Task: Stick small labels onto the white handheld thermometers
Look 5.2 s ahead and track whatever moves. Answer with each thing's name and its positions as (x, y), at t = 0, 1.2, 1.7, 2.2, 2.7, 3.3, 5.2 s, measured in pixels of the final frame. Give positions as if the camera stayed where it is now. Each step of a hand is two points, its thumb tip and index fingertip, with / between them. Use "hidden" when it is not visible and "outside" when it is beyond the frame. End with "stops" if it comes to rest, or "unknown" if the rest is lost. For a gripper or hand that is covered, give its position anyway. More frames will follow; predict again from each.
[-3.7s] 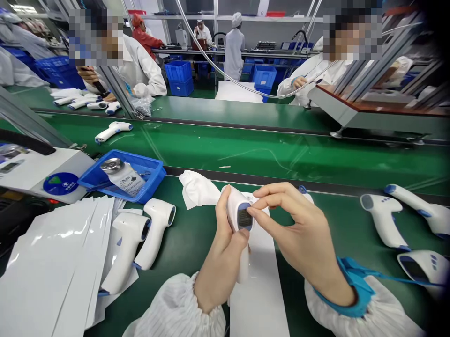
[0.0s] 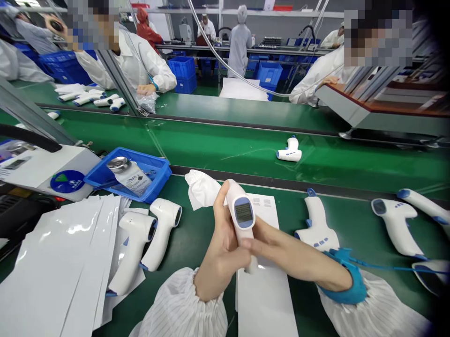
white handheld thermometer: (243, 223) (119, 135) stops
white handheld thermometer: (317, 225) (314, 213) (368, 228) stops
white handheld thermometer: (290, 151) (234, 225) (232, 219) (232, 217) (231, 217) (244, 223) (258, 242)
left hand: (255, 244)/(225, 184) (245, 221)/(227, 189) (244, 210)/(227, 189) (243, 209)/(228, 189) (243, 209)/(227, 187) (257, 221)/(241, 189) (254, 229)/(250, 196)
right hand: (239, 237)/(230, 212) (288, 234)/(285, 215) (252, 215)/(245, 217) (247, 212)/(241, 215) (246, 214)/(245, 219) (260, 236)/(261, 240) (263, 215)/(264, 219)

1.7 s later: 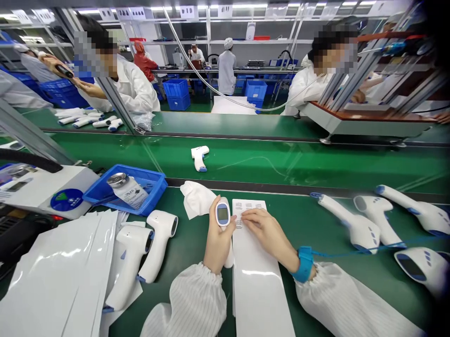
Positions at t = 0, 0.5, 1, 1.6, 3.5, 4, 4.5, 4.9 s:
white handheld thermometer: (224, 223) (223, 221) (222, 221) (233, 224) (243, 237) (242, 235) (241, 234) (223, 225)
left hand: (235, 214)/(220, 196) (234, 214)/(220, 196) (234, 213)/(219, 194) (246, 223)/(231, 195) (244, 231)/(240, 201) unknown
right hand: (244, 220)/(238, 222) (240, 217)/(235, 221) (239, 220)/(238, 224) (248, 236)/(249, 239) (250, 216)/(251, 219) (238, 226)/(240, 208) (245, 210)/(238, 212) (219, 231)/(214, 226)

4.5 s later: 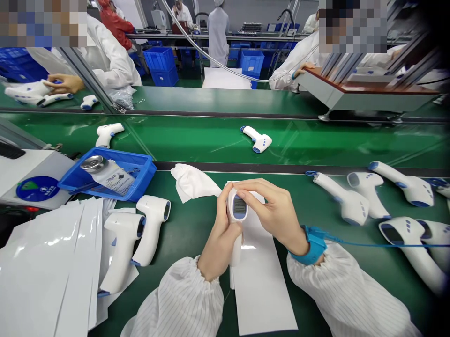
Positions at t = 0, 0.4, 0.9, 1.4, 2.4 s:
white handheld thermometer: (238, 217) (229, 209) (205, 189) (199, 162) (113, 139)
white handheld thermometer: (257, 139) (257, 139) (257, 139) (257, 139) (231, 151)
left hand: (241, 220)/(231, 184) (233, 225)/(210, 176) (179, 187)/(177, 168) (200, 189)/(169, 177) (211, 199)/(200, 172)
right hand: (241, 191)/(233, 194) (214, 214)/(209, 210) (203, 201)/(196, 193) (194, 168)/(199, 160) (237, 136)/(236, 131)

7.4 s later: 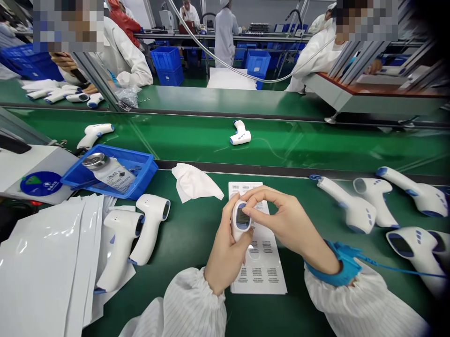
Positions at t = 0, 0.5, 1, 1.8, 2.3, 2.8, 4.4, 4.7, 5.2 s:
white handheld thermometer: (241, 225) (245, 226) (246, 226) (245, 226) (227, 217) (224, 222) (169, 205) (182, 210) (192, 210)
white handheld thermometer: (240, 134) (240, 134) (240, 134) (240, 134) (240, 134) (240, 134) (194, 129) (282, 181) (298, 191)
left hand: (252, 224)/(237, 193) (255, 225)/(240, 195) (256, 228)/(241, 195) (246, 221)/(240, 196) (229, 210)/(229, 195) (231, 213)/(225, 193) (188, 201)/(184, 192) (196, 206)/(193, 193) (201, 204)/(193, 192)
right hand: (246, 207)/(248, 212) (247, 206)/(249, 211) (247, 206)/(248, 211) (248, 207)/(249, 212) (241, 207)/(244, 213) (243, 201)/(250, 204) (210, 142)/(202, 138) (303, 196)/(279, 185) unknown

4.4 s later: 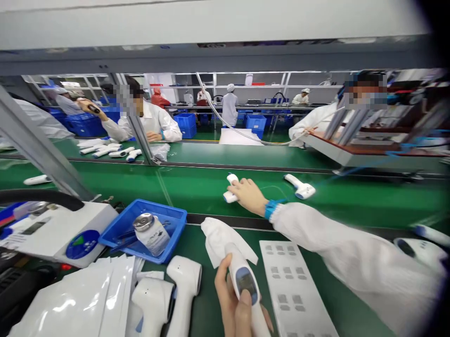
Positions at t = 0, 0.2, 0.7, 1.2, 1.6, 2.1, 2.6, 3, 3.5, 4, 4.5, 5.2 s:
white handheld thermometer: (246, 288) (280, 296) (296, 300) (297, 314) (298, 326) outside hidden outside outside (326, 322) (304, 206) (304, 206)
white handheld thermometer: (232, 189) (333, 251) (359, 266) (393, 286) (427, 306) stops
white handheld thermometer: (301, 186) (301, 186) (301, 186) (283, 184) (310, 215) (360, 276) (405, 311) (405, 311) (405, 311) (405, 311) (379, 297) (296, 322)
left hand: (245, 275)/(224, 256) (254, 283)/(235, 258) (256, 279)/(235, 256) unknown
right hand: (238, 196)/(230, 191) (353, 265)/(319, 248) unknown

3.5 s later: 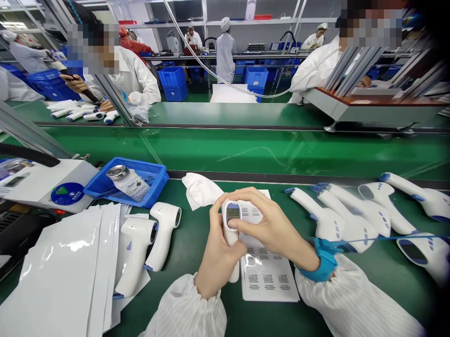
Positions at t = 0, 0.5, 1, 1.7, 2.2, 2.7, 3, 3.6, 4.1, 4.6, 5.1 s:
white handheld thermometer: (232, 227) (231, 216) (253, 141) stops
white handheld thermometer: (321, 217) (321, 217) (321, 222) (233, 231) (245, 227) (245, 226) (246, 226) (248, 228) (246, 230) (247, 230) (248, 233)
left hand: (246, 241)/(228, 197) (229, 213)/(214, 193) (237, 218)/(240, 209) (248, 223)/(218, 193) (257, 221)/(243, 201) (255, 222)/(243, 201) (254, 223)/(242, 200) (261, 226)/(244, 199) (257, 232)/(244, 200) (258, 234)/(245, 201) (251, 226)/(242, 200)
right hand: (232, 218)/(228, 203) (229, 231)/(228, 217) (290, 192)/(291, 185) (268, 237)/(255, 228) (262, 224)/(257, 226) (261, 222)/(257, 226) (258, 224)/(257, 228) (251, 214)/(252, 218) (249, 210)/(250, 216) stops

